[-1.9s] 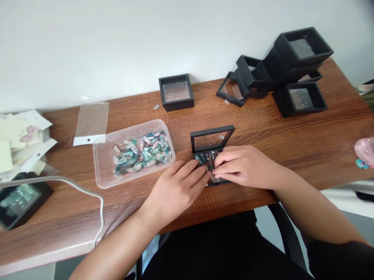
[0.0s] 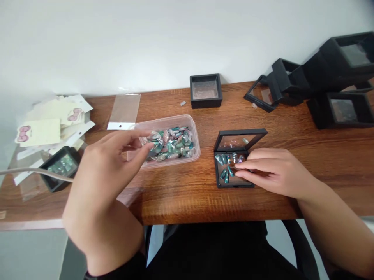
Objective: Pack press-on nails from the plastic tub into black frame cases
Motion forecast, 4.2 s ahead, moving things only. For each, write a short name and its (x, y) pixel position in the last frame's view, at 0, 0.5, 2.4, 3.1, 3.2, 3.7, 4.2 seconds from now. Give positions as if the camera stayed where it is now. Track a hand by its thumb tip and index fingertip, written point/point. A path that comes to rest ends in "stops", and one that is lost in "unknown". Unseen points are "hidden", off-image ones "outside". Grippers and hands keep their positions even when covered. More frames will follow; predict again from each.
teal press-on nail: hidden hidden (226, 197) (238, 203) (238, 204) (241, 202) (242, 203)
left hand: (150, 147)/(148, 136) (144, 156)/(151, 127) (218, 225)/(232, 236) (234, 240)/(252, 253) (237, 244)/(254, 258) (245, 239)/(260, 257) (254, 239)/(258, 260)
right hand: (241, 173)/(238, 170) (242, 171)/(236, 165) (241, 191)/(236, 181) (247, 207)/(238, 193) (248, 209)/(238, 194) (248, 202)/(235, 190) (250, 219)/(235, 190)

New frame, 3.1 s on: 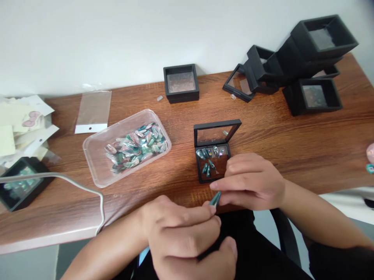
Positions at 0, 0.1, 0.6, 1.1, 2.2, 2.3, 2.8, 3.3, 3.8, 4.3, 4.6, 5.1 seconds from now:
teal press-on nail: (215, 200) (215, 201) (216, 199) (216, 200) (248, 177) (244, 166) (222, 166) (220, 166) (219, 167) (218, 166) (217, 162) (217, 160)
left hand: (213, 237)/(229, 248) (216, 241)/(231, 254) (221, 237)/(234, 253) (228, 236)/(231, 257) (208, 229)/(217, 251) (216, 227)/(220, 243) (205, 189)/(213, 183) (204, 184)/(214, 169) (203, 186)/(211, 176) (201, 181)/(211, 170) (199, 182)/(207, 178) (201, 183)/(208, 179)
right hand: (220, 204)/(212, 191) (221, 207)/(212, 192) (221, 198)/(209, 188) (224, 216)/(209, 188) (248, 195)/(240, 167) (245, 181)/(238, 160) (228, 173)/(222, 163) (228, 171)/(218, 162) (227, 168)/(221, 166) (225, 167)/(219, 166) (224, 161)/(217, 158) (228, 163)/(217, 169)

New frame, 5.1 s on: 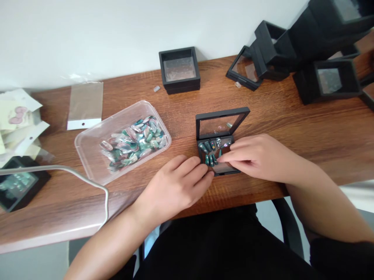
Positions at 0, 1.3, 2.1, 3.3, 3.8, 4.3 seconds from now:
dark teal jeweled press-on nail: hidden hidden hidden hidden (132, 143) (176, 204)
left hand: (204, 179)/(211, 175) (113, 139)/(119, 123) (134, 154)/(145, 136) (117, 157)/(104, 124) (124, 165)/(127, 147) (181, 228)/(146, 264)
right hand: (232, 157)/(220, 163) (233, 157)/(224, 149) (236, 156)/(228, 148) (237, 156)/(228, 148) (238, 156)/(229, 148) (229, 170)/(223, 167)

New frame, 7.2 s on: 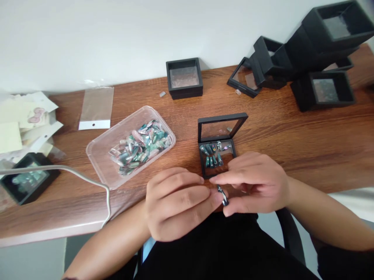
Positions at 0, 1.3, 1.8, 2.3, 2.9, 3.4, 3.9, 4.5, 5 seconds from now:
black frame case: (220, 149) (220, 149) (220, 149) (220, 149) (217, 154) (219, 155) (216, 154) (214, 154) (208, 154)
dark teal jeweled press-on nail: (223, 196) (227, 160) (227, 163) (227, 163) (227, 163) hidden hidden hidden hidden
right hand: (226, 214)/(212, 185) (234, 167)/(227, 154) (233, 149)/(224, 151) (248, 131)/(242, 122) (233, 136)/(230, 131) (237, 141)/(232, 141) (239, 163)/(233, 161) (232, 167)/(240, 170) (226, 170)/(234, 168)

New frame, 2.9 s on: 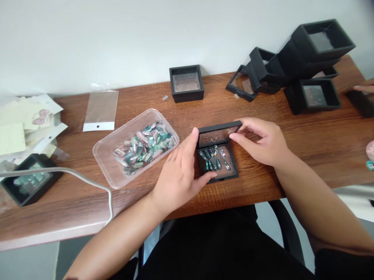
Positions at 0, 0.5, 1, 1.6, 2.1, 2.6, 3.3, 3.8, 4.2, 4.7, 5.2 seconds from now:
black frame case: (218, 153) (220, 154) (217, 154) (215, 154) (209, 154) (218, 167) (53, 192) (6, 195) (17, 193) (35, 188) (35, 181)
left hand: (215, 175)/(194, 132) (213, 186)/(201, 132) (212, 178)/(214, 154) (214, 179)/(217, 161) (215, 177)/(216, 151) (208, 185)/(219, 169) (64, 208)/(30, 217) (10, 208)/(9, 208) (34, 198)/(18, 195) (63, 195)/(30, 185) (65, 184)/(10, 178)
right hand: (233, 136)/(230, 132) (237, 141)/(232, 141) (239, 162)/(233, 160) (233, 166)/(240, 169) (226, 169)/(234, 167) (240, 182)/(240, 171) (260, 156)/(266, 147) (246, 150)/(241, 146) (246, 148)/(242, 143) (245, 147)/(240, 143) (243, 147)/(238, 144)

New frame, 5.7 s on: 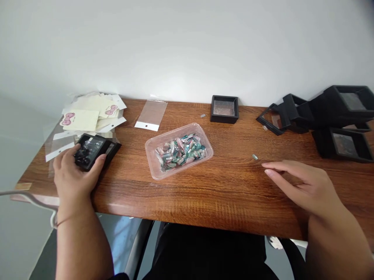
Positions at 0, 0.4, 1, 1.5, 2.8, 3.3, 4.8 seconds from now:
black frame case: (224, 107) (224, 107) (224, 107) (228, 107) (256, 162) (250, 165) (250, 156)
left hand: (106, 158)/(81, 145) (114, 160)/(93, 145) (154, 193)/(145, 180) (244, 186)/(246, 185) (249, 192)/(247, 186) (244, 190)/(244, 151) (240, 184)/(248, 152)
right hand: (270, 174)/(265, 169) (269, 173)/(264, 168) (258, 161)/(254, 154) (228, 120)/(228, 120) (279, 184)/(258, 176) (254, 178)/(258, 183) (254, 177)/(246, 180)

